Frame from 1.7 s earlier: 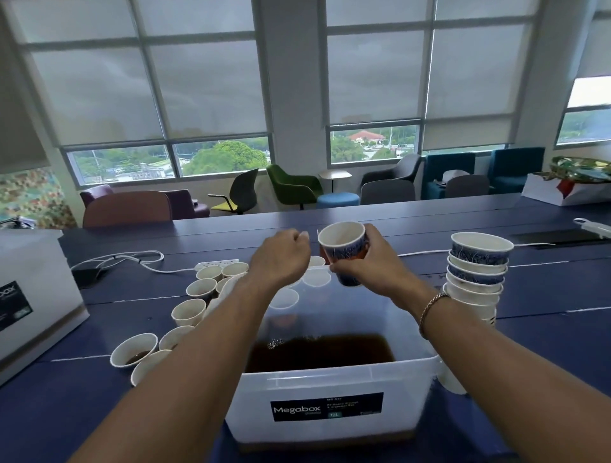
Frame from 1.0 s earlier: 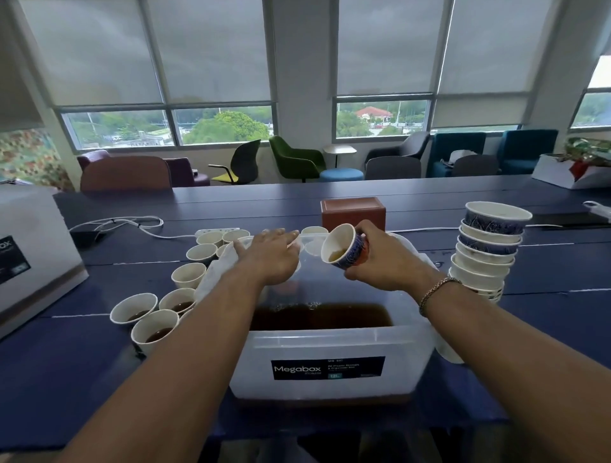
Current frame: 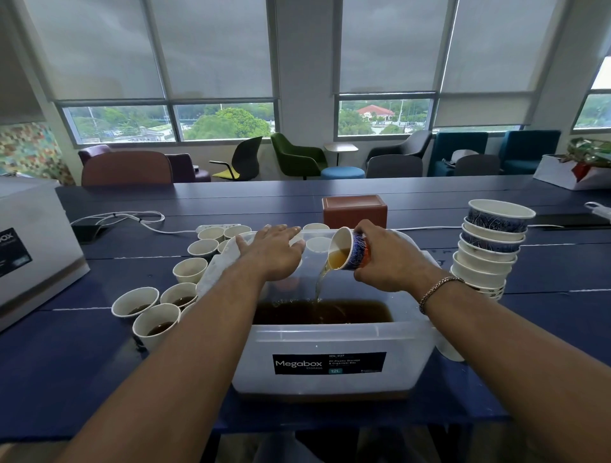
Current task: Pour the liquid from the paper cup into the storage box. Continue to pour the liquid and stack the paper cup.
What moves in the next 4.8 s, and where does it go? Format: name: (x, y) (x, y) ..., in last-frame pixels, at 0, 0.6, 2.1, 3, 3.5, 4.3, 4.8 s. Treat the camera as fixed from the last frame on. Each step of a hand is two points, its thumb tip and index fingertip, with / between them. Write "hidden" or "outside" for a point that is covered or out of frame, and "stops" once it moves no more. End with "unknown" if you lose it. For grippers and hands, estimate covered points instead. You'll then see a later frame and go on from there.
blue and orange patterned paper cup: (348, 249) (351, 238) (349, 228) (373, 180) (496, 161) (497, 212) (497, 212)
left hand: (303, 238)/(298, 222) (303, 238)/(298, 223) (303, 238)/(298, 223) (350, 141)/(364, 157) (498, 124)/(481, 122) (328, 181)/(330, 197) (315, 189)/(315, 194)
right hand: (349, 273)/(353, 234) (353, 260)/(357, 218) (356, 245)/(354, 202) (363, 202)/(388, 153) (490, 174)/(530, 116) (342, 173)/(342, 181) (327, 236)/(330, 238)

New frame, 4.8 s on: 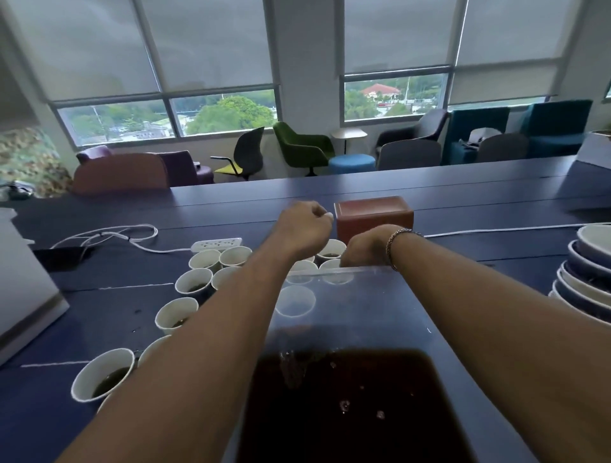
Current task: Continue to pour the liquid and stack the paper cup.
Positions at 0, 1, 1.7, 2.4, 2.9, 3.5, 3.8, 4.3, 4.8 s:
blue and orange patterned paper cup: (337, 275) (356, 230) (378, 245) (384, 276) (381, 295) (381, 299) (382, 296) (385, 290) (385, 288)
left hand: (329, 211)/(329, 214) (331, 202)/(324, 213) (342, 208)/(343, 217) (310, 282)/(315, 263) (316, 293)/(312, 261) stops
right hand: (347, 268)/(350, 267) (366, 209)/(374, 222) (355, 274)/(370, 214) (379, 327)/(400, 267) (388, 344)/(395, 283) (386, 344)/(391, 285) (387, 340)/(390, 284) (391, 332)/(392, 274) (393, 329)/(392, 270)

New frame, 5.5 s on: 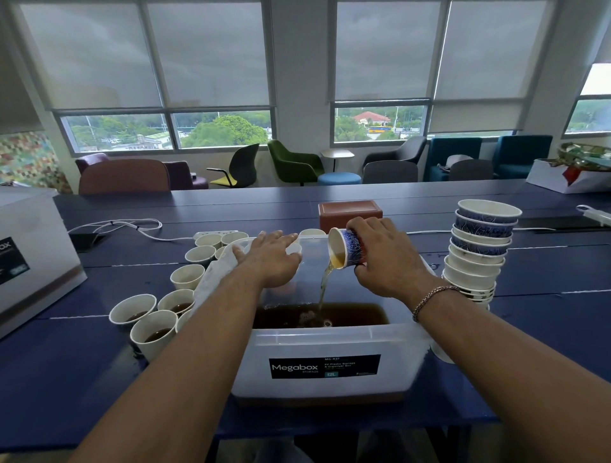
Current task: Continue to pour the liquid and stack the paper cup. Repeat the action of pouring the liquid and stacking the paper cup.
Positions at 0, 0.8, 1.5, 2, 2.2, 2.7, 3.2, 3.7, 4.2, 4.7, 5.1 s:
blue and orange patterned paper cup: (347, 247) (339, 243) (469, 146) (487, 210) stops
blue and orange patterned paper cup: (312, 235) (312, 235) (312, 235) (312, 235) (312, 235) (312, 235) (310, 233) (316, 199) (323, 193) (344, 226) (347, 237)
left hand: (301, 248)/(295, 229) (300, 249)/(296, 230) (459, 111)/(450, 108) (449, 153)/(443, 166) (394, 155)/(393, 174) (304, 189)/(303, 200) (307, 199)/(306, 205) (302, 187)/(298, 204) (307, 173)/(310, 183) (318, 195)/(325, 206) (301, 211)/(292, 231)
right hand: (352, 264)/(348, 223) (348, 261)/(342, 221) (457, 161)/(493, 95) (475, 159)/(495, 155) (407, 152)/(416, 147) (326, 208)/(321, 215) (322, 238)/(328, 243) (321, 193)/(325, 195) (326, 182)/(329, 164) (325, 241)/(336, 207) (334, 254)/(346, 217)

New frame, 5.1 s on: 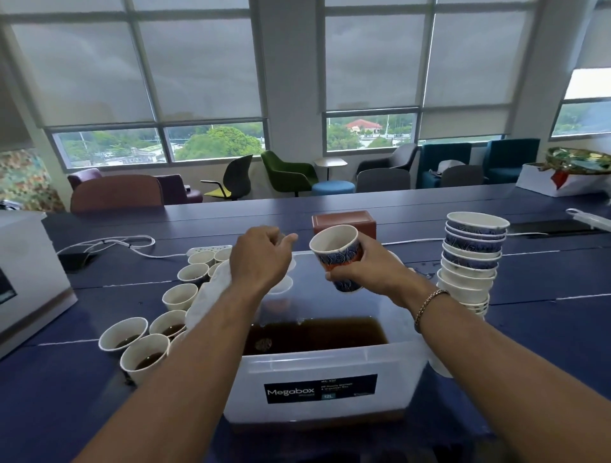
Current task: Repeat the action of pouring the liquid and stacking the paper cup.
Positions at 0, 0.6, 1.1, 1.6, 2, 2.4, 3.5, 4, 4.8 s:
blue and orange patterned paper cup: (339, 256) (333, 278) (334, 280) (337, 266) (339, 263) (340, 259) (339, 258) (336, 250) (385, 193)
left hand: (292, 231)/(283, 251) (275, 265)/(282, 247) (277, 269)/(284, 248) (284, 274)/(285, 251) (283, 282)/(285, 250) (285, 282)/(285, 250) (286, 281)/(286, 249) (283, 281)/(285, 249) (355, 153)/(375, 174)
right hand: (326, 273)/(337, 235) (335, 305)/(331, 268) (339, 306)/(335, 272) (336, 290)/(342, 254) (339, 286)/(346, 247) (343, 280)/(347, 241) (344, 275)/(343, 231) (345, 272)/(339, 226) (369, 212)/(399, 149)

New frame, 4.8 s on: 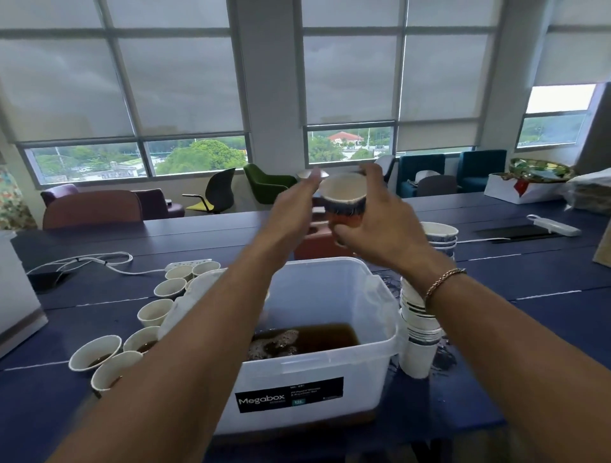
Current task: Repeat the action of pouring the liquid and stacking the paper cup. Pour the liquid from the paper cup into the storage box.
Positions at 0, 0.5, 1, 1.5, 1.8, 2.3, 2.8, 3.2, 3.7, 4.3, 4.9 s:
blue and orange patterned paper cup: (345, 205) (439, 204) hidden hidden hidden hidden hidden hidden hidden hidden hidden
stack of paper cups: (421, 310) (421, 310) (424, 298) (543, 345) outside outside outside outside outside outside hidden
left hand: (316, 170)/(336, 188) (435, 168)/(431, 179) (424, 220)/(414, 225) (542, 278)/(550, 292) outside outside outside outside (547, 457)/outside (403, 216)/(405, 227) (248, 242)/(247, 251)
right hand: (332, 223)/(357, 165) (416, 225)/(437, 168) (395, 352)/(408, 321) (490, 398)/(501, 360) outside outside outside outside (556, 462)/(558, 459) (389, 233)/(392, 216) (271, 251)/(264, 259)

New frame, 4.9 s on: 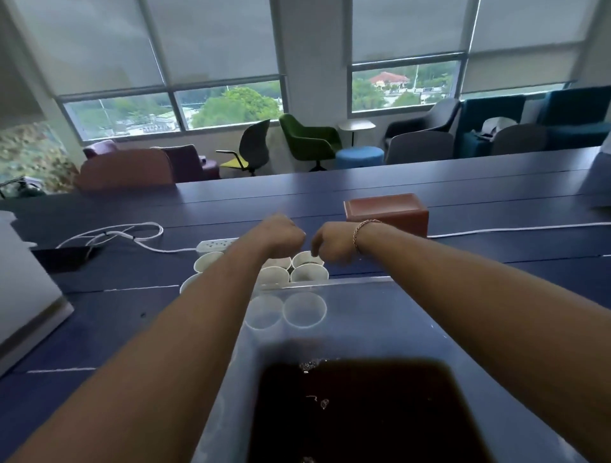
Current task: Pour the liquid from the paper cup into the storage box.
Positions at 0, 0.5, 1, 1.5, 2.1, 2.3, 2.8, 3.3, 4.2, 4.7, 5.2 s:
white paper cup with green and black print: (307, 261) (307, 261) (320, 255) (358, 222) (386, 221) (402, 280) (402, 305) (395, 329) (401, 305) (400, 303) (400, 298)
left hand: (296, 236)/(294, 247) (294, 239)/(293, 245) (299, 234)/(296, 242) (333, 204)/(331, 221) (349, 186)/(349, 206) (358, 224)/(366, 255) (310, 281)/(312, 284) (315, 299)/(310, 270) (322, 303)/(314, 271) stops
right hand: (328, 250)/(317, 258) (329, 264)/(331, 270) (336, 252)/(345, 251) (372, 209)/(365, 207) (364, 251)/(381, 205) (378, 300)/(410, 248) (379, 334)/(400, 263) (395, 367)/(399, 305) (392, 341)/(395, 275) (393, 339)/(395, 272) (399, 332)/(397, 268)

